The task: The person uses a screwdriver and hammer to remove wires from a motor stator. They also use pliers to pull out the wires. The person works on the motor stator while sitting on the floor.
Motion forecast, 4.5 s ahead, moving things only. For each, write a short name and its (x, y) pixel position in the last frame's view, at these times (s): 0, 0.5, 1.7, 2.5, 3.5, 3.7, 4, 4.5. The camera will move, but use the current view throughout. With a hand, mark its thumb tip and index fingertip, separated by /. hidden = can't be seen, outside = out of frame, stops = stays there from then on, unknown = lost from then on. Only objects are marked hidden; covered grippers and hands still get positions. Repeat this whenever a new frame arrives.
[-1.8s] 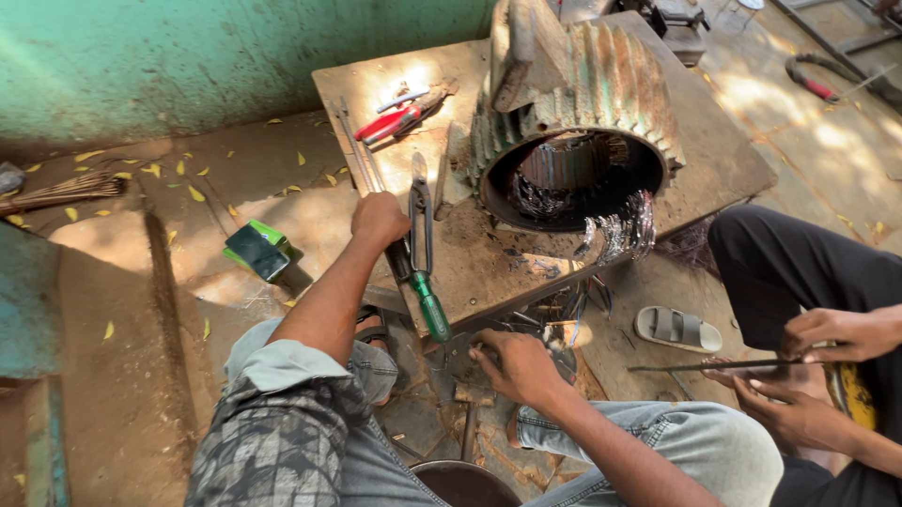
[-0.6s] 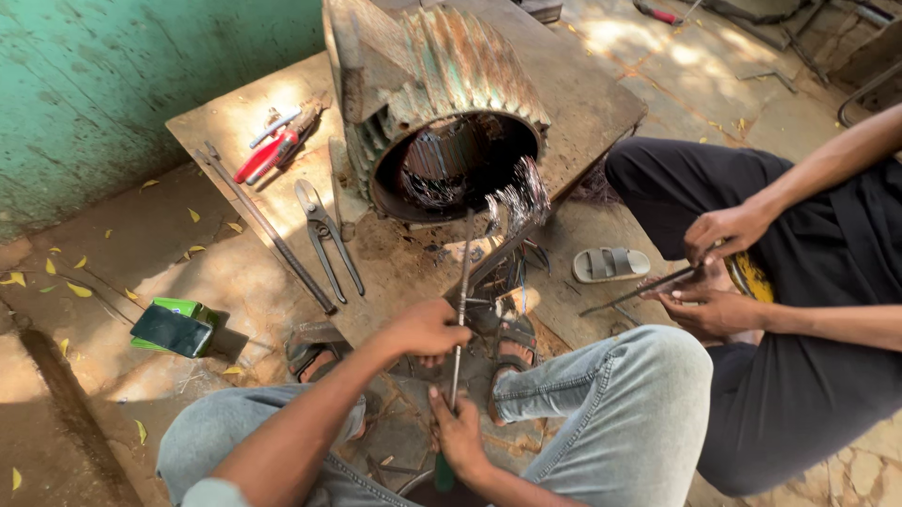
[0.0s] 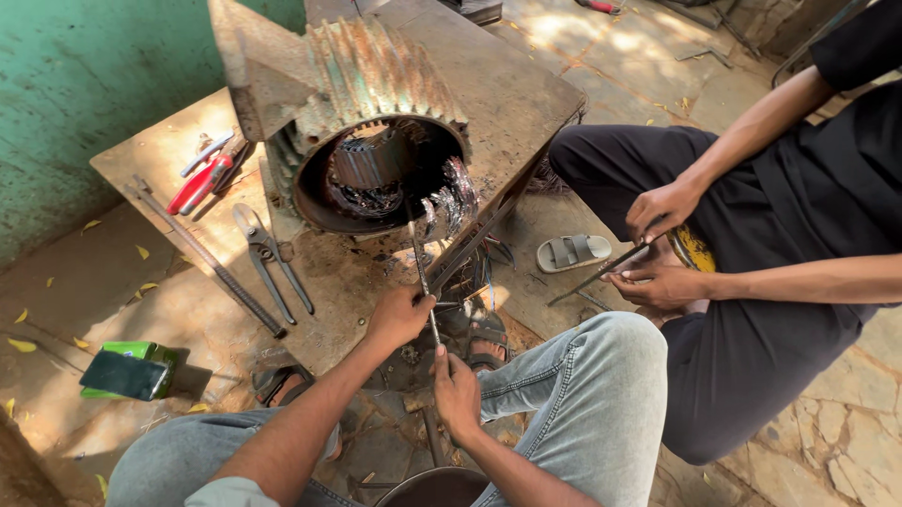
long green-handled screwdriver: (430, 313) (434, 300) (426, 277) (423, 268) (423, 302) (432, 307) (426, 310) (414, 311)
left hand: (433, 295)/(427, 302) (319, 176)/(269, 160) (304, 144)/(232, 104) (310, 139)/(234, 98) (315, 154)/(231, 89) (314, 152)/(233, 94) (316, 157)/(237, 101) (320, 155)/(247, 102)
right hand: (441, 349)/(436, 375) (444, 324)/(447, 363) (436, 302)/(439, 322) (434, 300)/(435, 322) (435, 327)/(431, 371) (444, 339)/(442, 382) (438, 347)/(433, 389) (429, 351)/(431, 388)

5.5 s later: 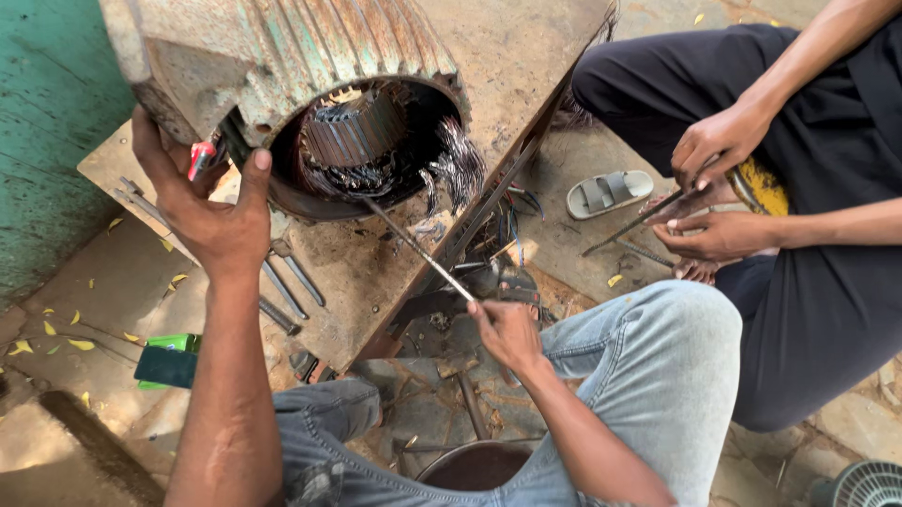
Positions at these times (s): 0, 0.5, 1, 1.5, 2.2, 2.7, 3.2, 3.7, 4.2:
long green-handled screwdriver: (441, 272) (437, 250) (432, 259) (436, 267) (436, 253) (403, 303) (426, 332) (420, 333) (439, 302)
left hand: (267, 161)/(143, 117) (268, 170)/(145, 116) (279, 160)/(183, 135) (275, 162)/(169, 138) (280, 170)/(178, 143) (259, 166)/(129, 112) (253, 170)/(130, 101) (248, 167)/(128, 105) (251, 160)/(129, 99)
right hand: (469, 307)/(477, 319) (463, 277)/(476, 287) (455, 278)/(468, 285) (455, 287)/(463, 293) (452, 275)/(464, 285) (417, 332)/(426, 369) (443, 367)/(441, 401) (434, 352)/(443, 385) (476, 311)/(460, 330)

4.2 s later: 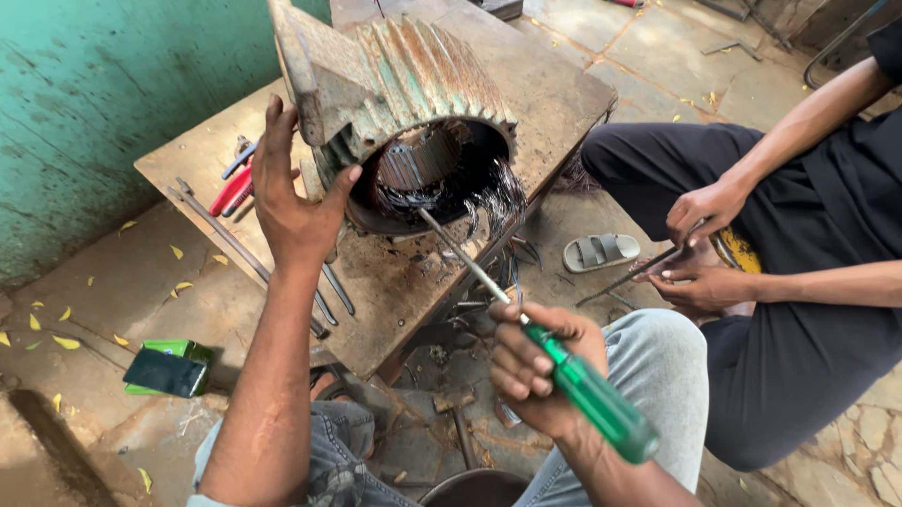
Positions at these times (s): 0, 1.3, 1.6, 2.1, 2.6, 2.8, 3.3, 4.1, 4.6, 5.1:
long green-handled screwdriver: (505, 299) (481, 316) (445, 356) (443, 331) (449, 335) (449, 333) (465, 308) (466, 308) (466, 303) (462, 293)
left hand: (365, 169)/(290, 110) (361, 179)/(280, 132) (356, 180)/(281, 130) (370, 180)/(297, 136) (368, 181)/(296, 141) (367, 186)/(298, 144) (365, 186)/(295, 146) (368, 180)/(301, 142) (366, 189)/(282, 150) (366, 182)/(269, 167)
right hand: (535, 309)/(521, 322) (497, 295)/(496, 336) (440, 387)/(441, 419) (466, 379)/(476, 409) (468, 378)/(476, 413) (469, 377)/(479, 410) (492, 341)/(510, 381) (486, 326)/(510, 361) (491, 327)/(512, 360) (485, 308)/(504, 339)

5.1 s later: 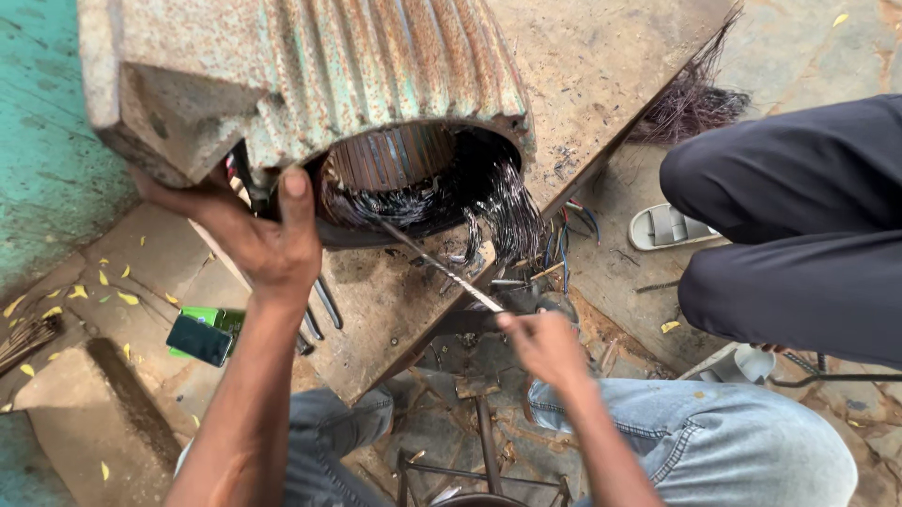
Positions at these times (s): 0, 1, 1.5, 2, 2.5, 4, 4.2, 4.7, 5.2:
long green-handled screwdriver: (472, 292) (440, 289) (395, 378) (405, 404) (429, 397) (495, 294) (469, 294) (468, 283) (456, 280)
left hand: (287, 183)/(133, 170) (262, 195)/(134, 182) (226, 196)/(93, 146) (170, 202)/(67, 104) (177, 214)/(87, 126) (249, 205)/(120, 172) (248, 216)/(133, 181) (230, 241)/(134, 204) (235, 218)/(139, 182)
right hand: (498, 316)/(523, 352) (451, 314)/(467, 342) (428, 410)/(433, 482) (425, 428)/(405, 490) (438, 454)/(442, 491) (520, 319)/(532, 323) (486, 314)/(490, 320) (490, 304)/(500, 297) (474, 295)/(485, 301)

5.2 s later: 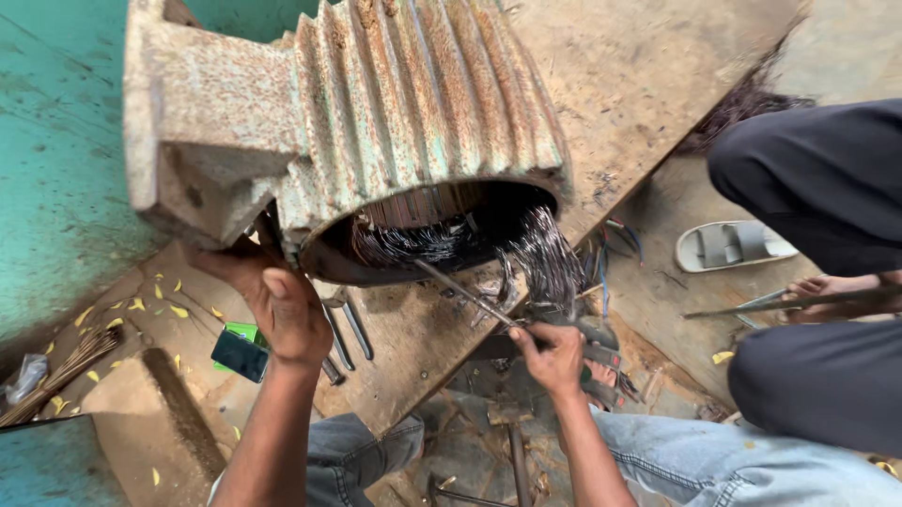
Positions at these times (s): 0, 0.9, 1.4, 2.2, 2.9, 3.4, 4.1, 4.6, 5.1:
long green-handled screwdriver: (495, 313) (497, 322) (491, 318) (499, 439) (509, 456) (460, 469) (321, 347) stops
metal tin snips: (341, 314) (341, 314) (341, 314) (341, 314) (341, 314) (300, 326) (117, 370) outside (477, 441)
left hand: (273, 280)/(187, 241) (287, 280)/(187, 234) (294, 263)/(195, 228) (244, 293)/(156, 197) (284, 290)/(283, 284) (342, 323)/(334, 332) (174, 315)/(196, 331) outside outside/(487, 485)
right hand: (514, 330)/(525, 335) (518, 345)/(528, 358) (505, 344)/(511, 372) (500, 431)/(508, 499) (494, 502)/outside outside (359, 417)/(360, 400) outside (497, 461)/(494, 439)

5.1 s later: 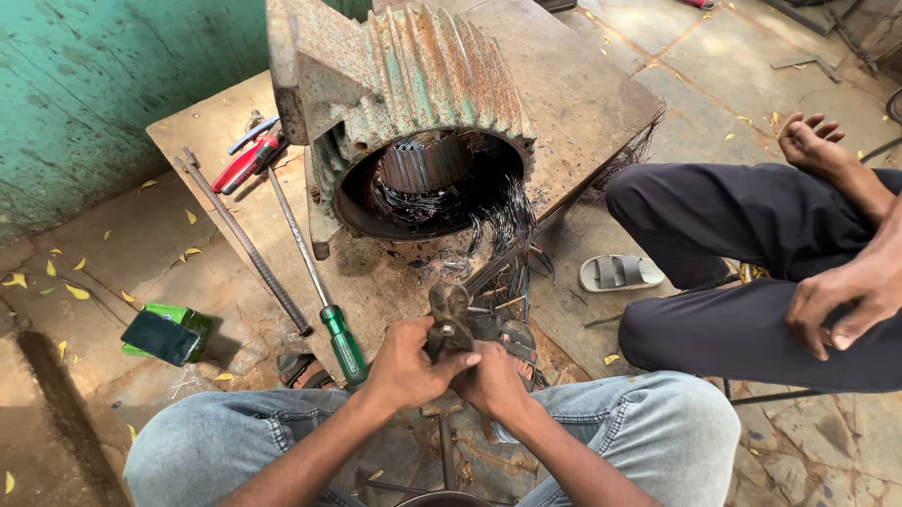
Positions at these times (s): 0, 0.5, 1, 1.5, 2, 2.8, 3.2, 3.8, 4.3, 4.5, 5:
metal tin snips: (450, 330) (432, 297) (426, 283) (409, 282) (406, 257) (408, 267) (411, 249) (412, 249) (409, 247) stops
left hand: (474, 362)/(457, 354) (476, 337)/(442, 315) (441, 307)/(457, 280) (416, 293)/(424, 276) (419, 267)/(439, 274) (419, 270)/(434, 280) (438, 267)/(448, 276) (451, 267)/(439, 279) (435, 261)/(435, 265) (425, 261)/(424, 271) (438, 268)/(428, 276)
right hand: (452, 370)/(450, 356) (443, 376)/(446, 371) (416, 377)/(437, 350) (431, 355)/(442, 348) (432, 306)/(418, 335) (383, 348)/(410, 312) (387, 342)/(438, 291) (401, 331)/(441, 300) (395, 337)/(425, 296) (400, 342)/(409, 312) (384, 354)/(425, 302)

